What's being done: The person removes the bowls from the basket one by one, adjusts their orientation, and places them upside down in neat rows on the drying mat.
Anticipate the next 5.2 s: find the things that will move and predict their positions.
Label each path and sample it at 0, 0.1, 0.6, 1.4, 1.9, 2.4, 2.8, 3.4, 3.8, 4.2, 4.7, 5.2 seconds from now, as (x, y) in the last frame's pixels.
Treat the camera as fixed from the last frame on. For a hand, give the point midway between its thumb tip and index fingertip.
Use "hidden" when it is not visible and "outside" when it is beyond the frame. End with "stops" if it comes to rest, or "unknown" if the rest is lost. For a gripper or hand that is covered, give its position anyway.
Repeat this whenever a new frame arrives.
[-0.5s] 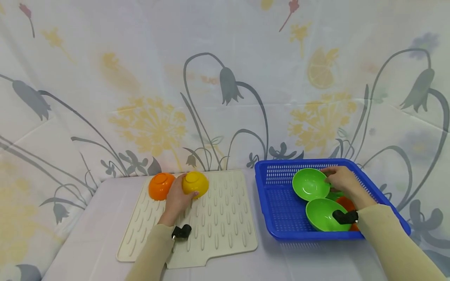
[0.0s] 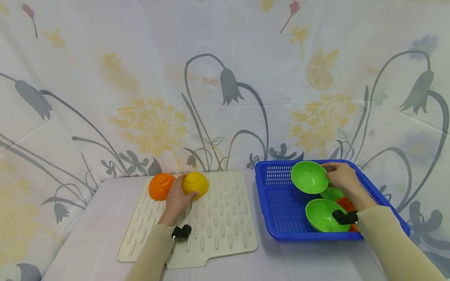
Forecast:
green plastic bowl: (309, 177) (307, 176) (296, 174) (273, 188) (251, 202) (234, 209) (232, 210) (230, 210) (230, 210) (230, 208) (230, 206) (225, 202)
right hand: (324, 170) (322, 169) (310, 167) (286, 179) (265, 190) (249, 196) (246, 199) (246, 199) (246, 199) (247, 198) (247, 198) (242, 196)

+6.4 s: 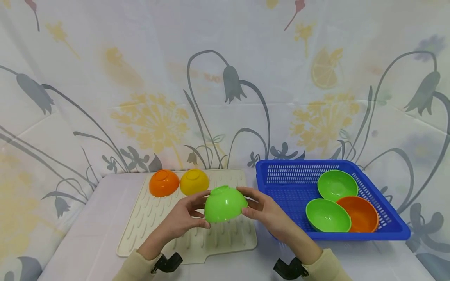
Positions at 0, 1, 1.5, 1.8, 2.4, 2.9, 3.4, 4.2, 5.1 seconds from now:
green plastic bowl: (225, 204) (224, 207) (221, 201) (219, 195) (224, 182) stops
left hand: (215, 205) (218, 206) (217, 200) (216, 194) (223, 182) (224, 181) stops
right hand: (240, 197) (235, 204) (232, 198) (234, 192) (236, 181) (236, 180) (235, 178) (235, 179) (229, 178)

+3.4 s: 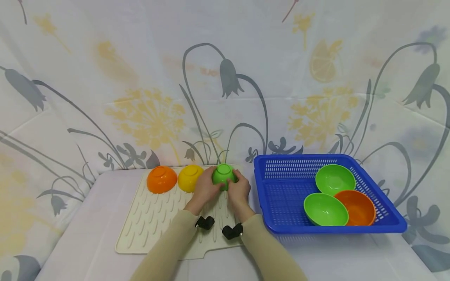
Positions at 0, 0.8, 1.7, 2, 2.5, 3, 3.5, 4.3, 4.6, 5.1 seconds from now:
green plastic bowl: (326, 210) (326, 210) (326, 210) (326, 210) (326, 210) (326, 210) (326, 210) (326, 210) (324, 210) (314, 199)
right hand: (233, 174) (233, 175) (227, 174) (227, 169) (242, 164) (290, 157) (313, 167) (314, 194) (316, 194) (319, 186)

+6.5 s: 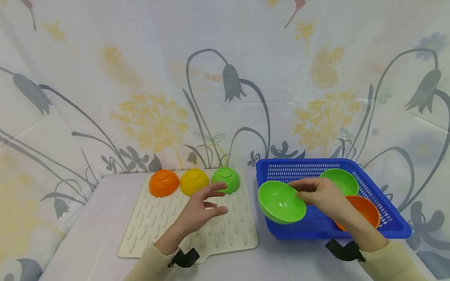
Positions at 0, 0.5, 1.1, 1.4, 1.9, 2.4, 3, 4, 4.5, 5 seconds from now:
green plastic bowl: (282, 202) (257, 214) (245, 213) (244, 214) (240, 211) (239, 210) (233, 206) (235, 212) (234, 213) (226, 216)
left hand: (230, 196) (240, 213) (237, 212) (234, 212) (230, 211) (227, 212) (223, 211) stops
right hand: (292, 189) (270, 199) (262, 200) (259, 201) (258, 202) (257, 204) (252, 204) (251, 204) (250, 206) (241, 213)

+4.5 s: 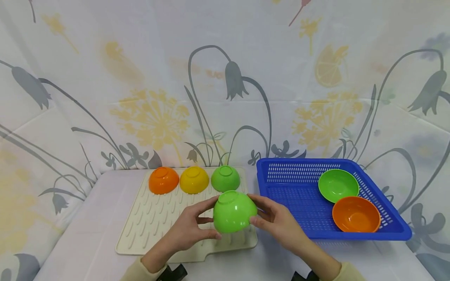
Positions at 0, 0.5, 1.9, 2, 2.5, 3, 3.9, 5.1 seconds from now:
green plastic bowl: (234, 212) (226, 215) (175, 211) (170, 210) (159, 211) stops
left hand: (224, 213) (222, 212) (174, 211) (169, 210) (157, 211) stops
right hand: (250, 205) (241, 212) (191, 212) (186, 212) (171, 217) (175, 213) (251, 171) (354, 198)

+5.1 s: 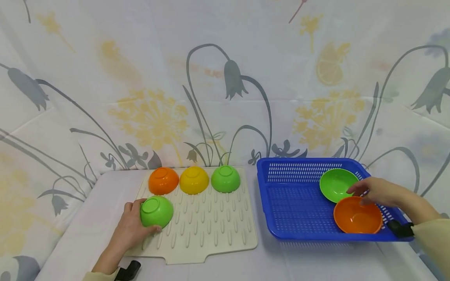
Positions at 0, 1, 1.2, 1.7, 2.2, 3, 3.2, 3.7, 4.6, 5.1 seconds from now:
orange plastic bowl: (358, 215) (350, 203) (346, 199) (336, 197) (312, 202) (255, 211) (250, 208) (239, 204) (234, 205) (234, 204)
left hand: (156, 213) (156, 214) (156, 213) (155, 212) (167, 204) (233, 213) (235, 211) (231, 202) (224, 203) (223, 203)
right hand: (356, 199) (358, 191) (356, 188) (346, 186) (321, 189) (268, 197) (263, 196) (254, 194) (251, 196) (252, 197)

